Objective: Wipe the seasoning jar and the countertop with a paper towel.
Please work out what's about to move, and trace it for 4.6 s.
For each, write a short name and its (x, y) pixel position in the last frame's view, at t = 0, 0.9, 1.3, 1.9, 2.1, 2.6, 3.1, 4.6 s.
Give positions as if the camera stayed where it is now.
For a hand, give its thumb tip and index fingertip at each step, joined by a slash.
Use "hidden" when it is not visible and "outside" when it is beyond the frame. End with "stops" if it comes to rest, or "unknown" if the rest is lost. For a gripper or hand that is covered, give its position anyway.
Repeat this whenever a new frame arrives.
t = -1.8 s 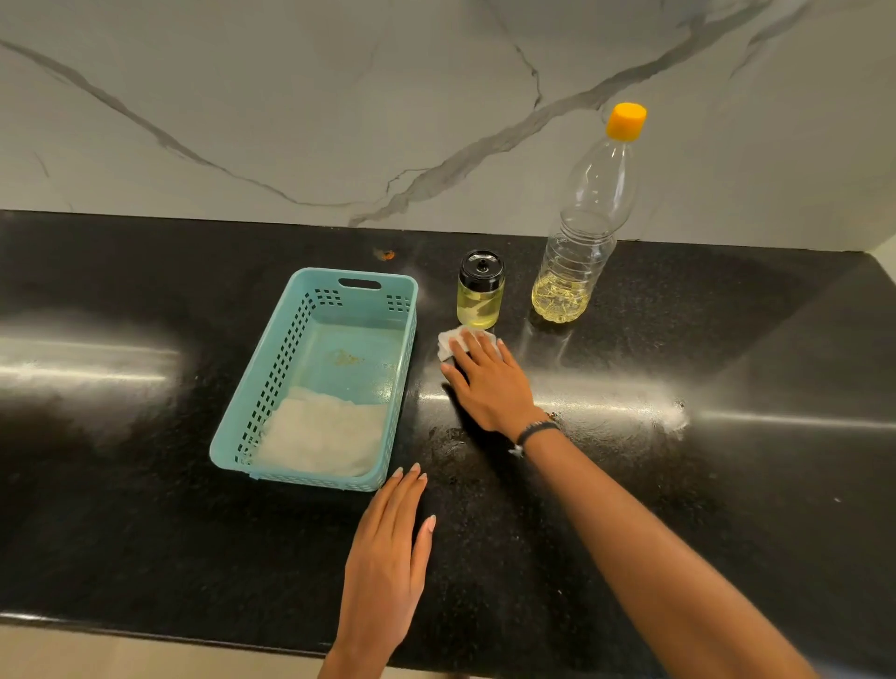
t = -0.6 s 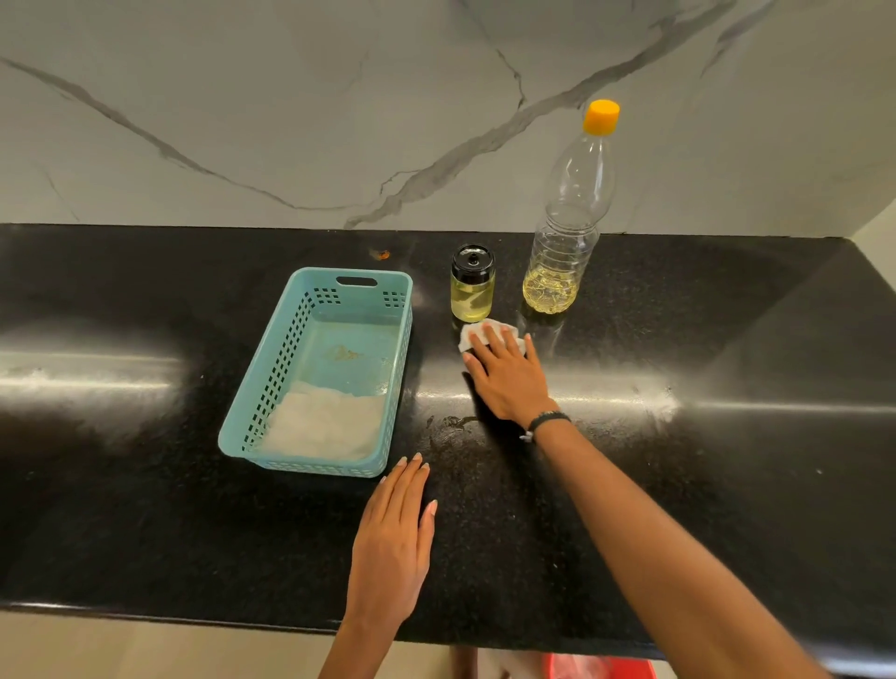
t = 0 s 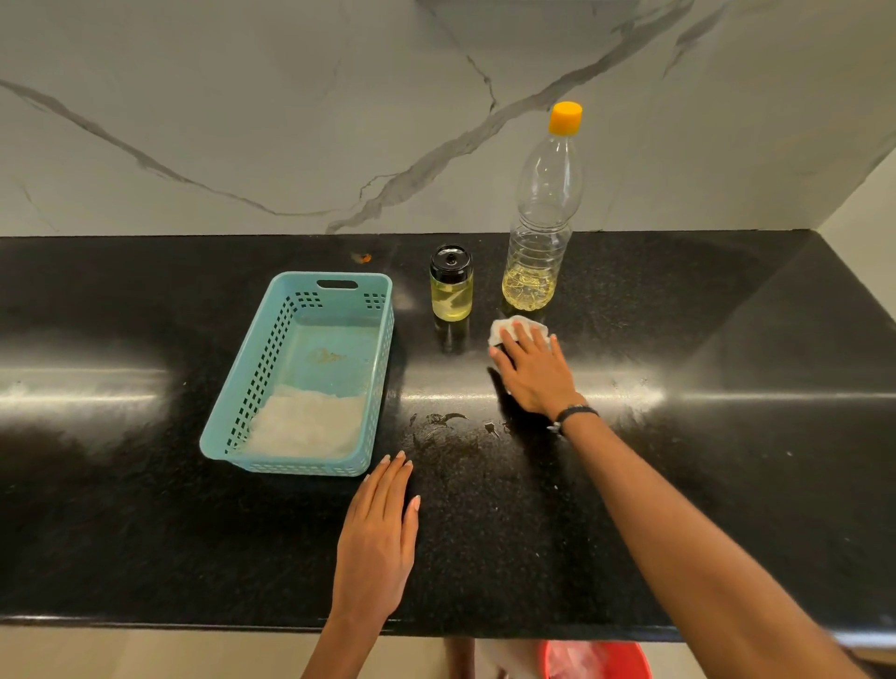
folded white paper towel: (518, 333) (583, 391) (550, 389) (552, 418) (608, 459) (584, 478) (516, 439) (517, 421)
right hand: (496, 353)/(503, 329) (565, 419)/(565, 381) (529, 418)/(533, 382) (531, 456)/(543, 409) (594, 498)/(594, 442) (577, 528)/(571, 467) (496, 481)/(499, 430) (504, 457)/(502, 411)

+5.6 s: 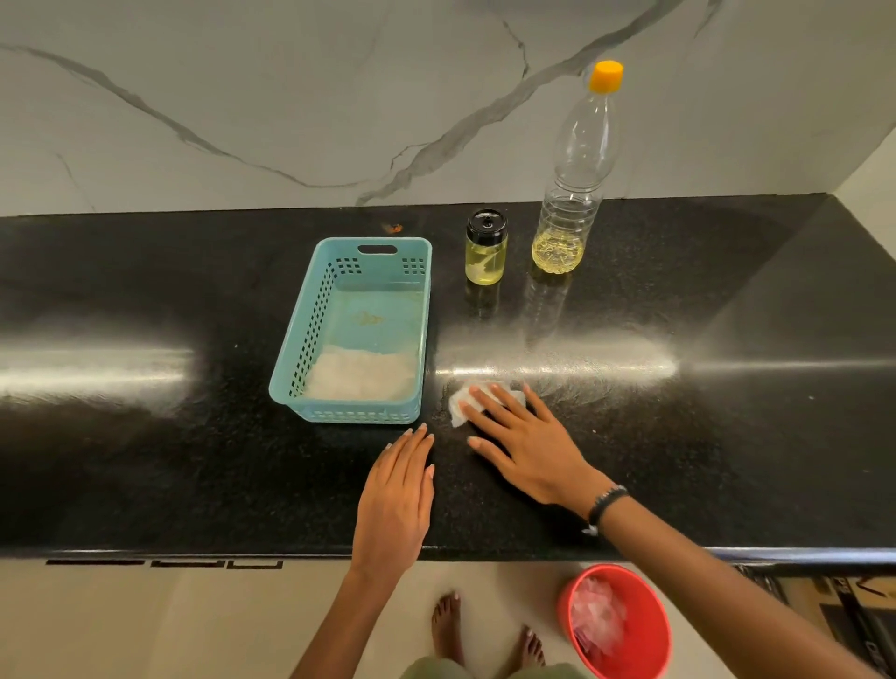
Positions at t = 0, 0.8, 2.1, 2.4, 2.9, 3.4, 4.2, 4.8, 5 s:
folded white paper towel: (483, 403) (492, 382) (560, 387) (615, 433) (624, 443) (631, 458) (688, 482) (664, 498) (623, 519)
right hand: (475, 437)/(464, 397) (482, 412)/(476, 374) (535, 409)/(537, 377) (601, 469)/(595, 427) (614, 482)/(604, 439) (617, 495)/(608, 451) (684, 526)/(656, 475) (645, 537)/(638, 493) (606, 569)/(600, 516)

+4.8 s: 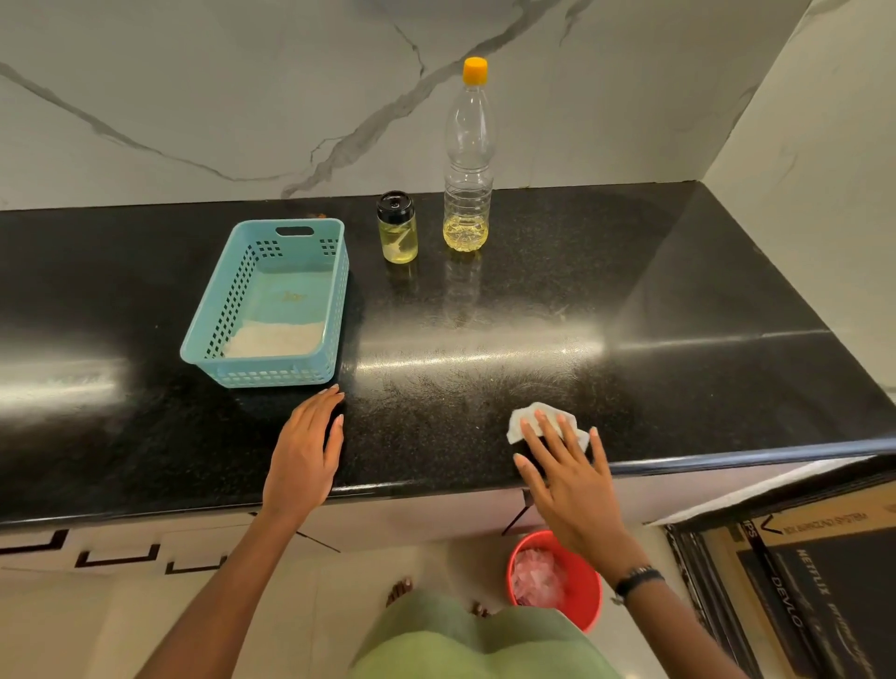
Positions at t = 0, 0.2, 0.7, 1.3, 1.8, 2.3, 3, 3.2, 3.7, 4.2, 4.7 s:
folded white paper towel: (545, 426) (510, 445) (476, 421) (450, 406) (469, 369) (484, 391) (444, 390) (384, 392) (391, 377) (379, 416) (361, 459)
left hand: (340, 422)/(341, 398) (341, 422)/(342, 398) (339, 422)/(341, 398) (341, 422)/(342, 399) (341, 420)/(343, 399) (339, 422)/(343, 400) (310, 422)/(312, 397) (277, 426)/(279, 402) (281, 423)/(288, 401) stops
right hand: (525, 457)/(528, 428) (493, 487)/(493, 447) (455, 456)/(459, 421) (429, 439)/(432, 407) (445, 395)/(450, 363) (471, 420)/(468, 393) (430, 422)/(430, 394) (366, 430)/(368, 396) (369, 408)/(376, 376) (363, 452)/(366, 421) (353, 497)/(347, 460)

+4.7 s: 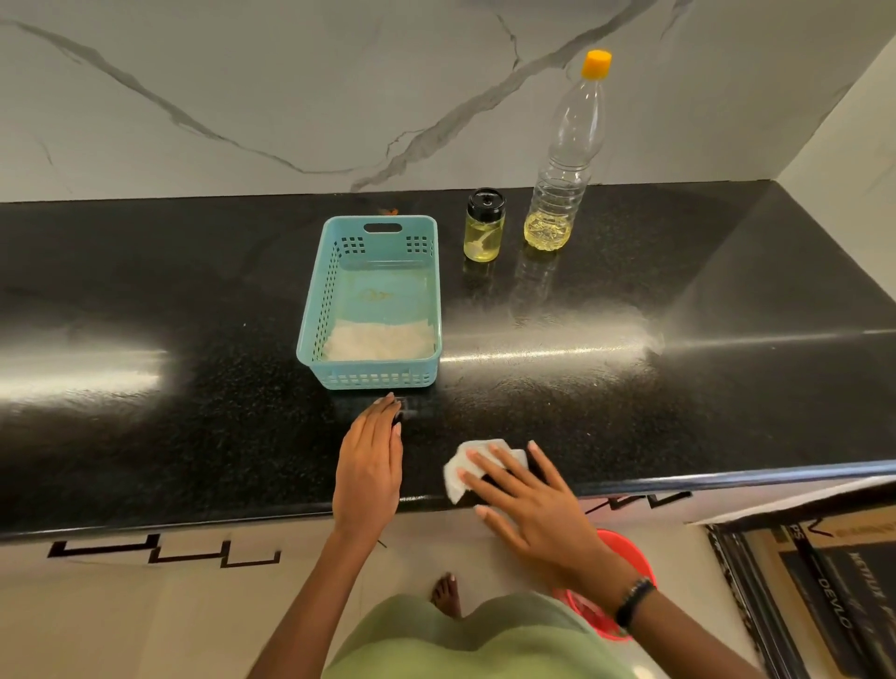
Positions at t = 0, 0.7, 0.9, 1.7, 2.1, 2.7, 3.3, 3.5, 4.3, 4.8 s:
folded white paper towel: (482, 466) (561, 465) (621, 462) (613, 334) (586, 271) (578, 255) (525, 233) (533, 249) (543, 262) (582, 252)
clear plastic oil bottle with orange cap: (568, 161) (568, 161) (568, 161) (568, 161) (568, 161) (570, 154) (543, 112) (544, 122) (559, 158) (561, 163)
left hand: (397, 427)/(397, 406) (403, 429)/(402, 406) (427, 428)/(426, 402) (524, 336)/(524, 312) (551, 251)/(542, 227) (599, 154)/(560, 139) (572, 113)/(534, 101) (574, 123)/(536, 110) (590, 155)/(552, 141) (599, 166)/(550, 141)
right hand: (480, 505)/(465, 466) (553, 505)/(543, 466) (612, 502)/(606, 460) (598, 351)/(592, 326) (572, 286)/(569, 269) (562, 271)/(563, 252) (511, 246)/(506, 234) (527, 266)/(517, 251) (530, 281)/(528, 263) (570, 267)/(567, 250)

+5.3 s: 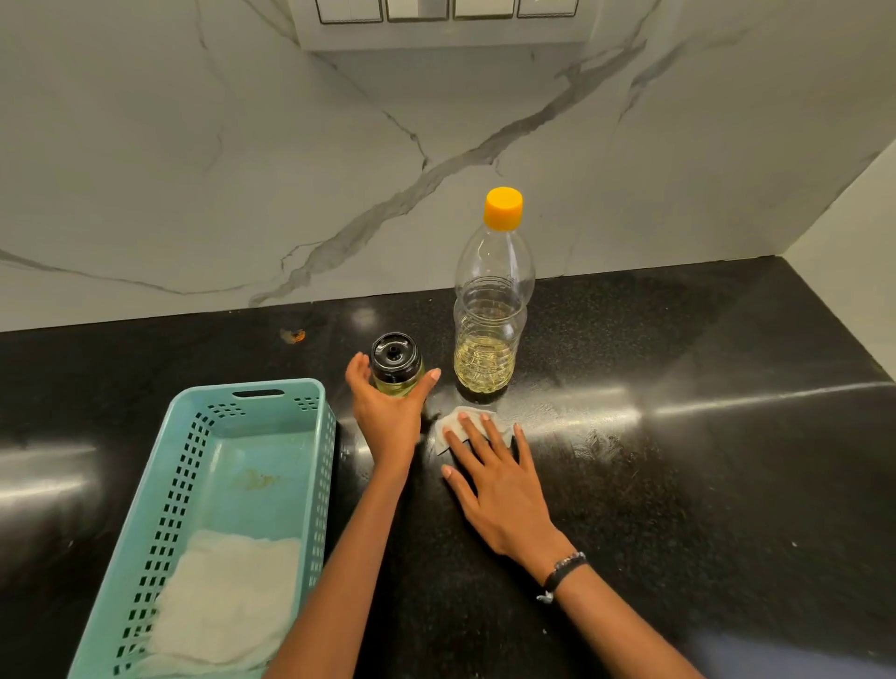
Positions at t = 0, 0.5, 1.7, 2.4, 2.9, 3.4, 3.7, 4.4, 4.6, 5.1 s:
folded white paper towel: (465, 428) (431, 394) (478, 414) (545, 461) (477, 423) (367, 489) (379, 586) (539, 450) (543, 472) (405, 569)
small glass seasoning jar with black lid: (398, 371) (373, 335) (392, 360) (401, 366) stops
left hand: (441, 372)/(369, 352) (408, 327)/(363, 317) (429, 356)/(391, 339) (447, 373)/(390, 343) (427, 569)/(391, 517) (372, 677)/(353, 621) outside/(350, 661) outside/(343, 657) stops
right hand: (447, 468)/(450, 428) (405, 429)/(416, 400) (465, 449)/(463, 412) (523, 502)/(528, 455) (452, 459)/(459, 413) (341, 543)/(344, 495) (364, 646)/(355, 591) (517, 475)/(523, 436) (508, 494)/(521, 452) (393, 618)/(383, 561)

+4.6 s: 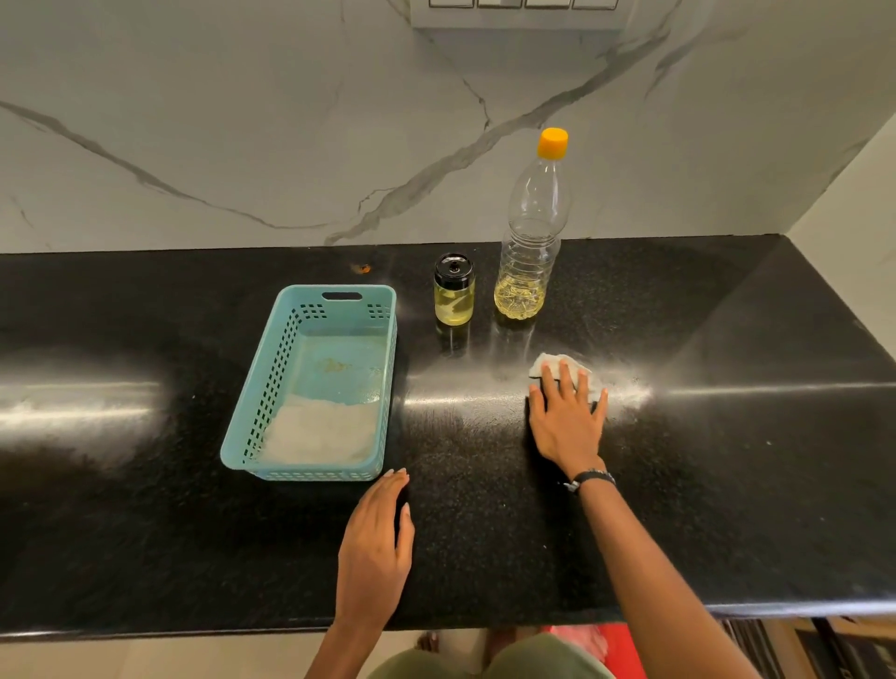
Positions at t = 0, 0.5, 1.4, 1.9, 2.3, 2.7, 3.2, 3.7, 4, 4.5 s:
folded white paper towel: (564, 374) (452, 428) (438, 450) (590, 459) (454, 485) (563, 496) (497, 552) (416, 464) (412, 579) (581, 597)
left hand: (409, 514)/(407, 482) (408, 513)/(405, 481) (404, 513)/(401, 479) (392, 527)/(392, 491) (378, 545)/(383, 509) (379, 544)/(385, 509) (383, 541)/(388, 510) (348, 558)/(353, 522) (349, 563)/(351, 527) (394, 560)/(401, 526)
right hand: (535, 388)/(547, 361) (442, 458)/(435, 424) (422, 485)/(419, 447) (568, 490)/(575, 444) (427, 525)/(434, 488) (548, 529)/(549, 492) (467, 599)/(474, 551) (389, 501)/(397, 454) (389, 638)/(387, 580) (563, 651)/(567, 591)

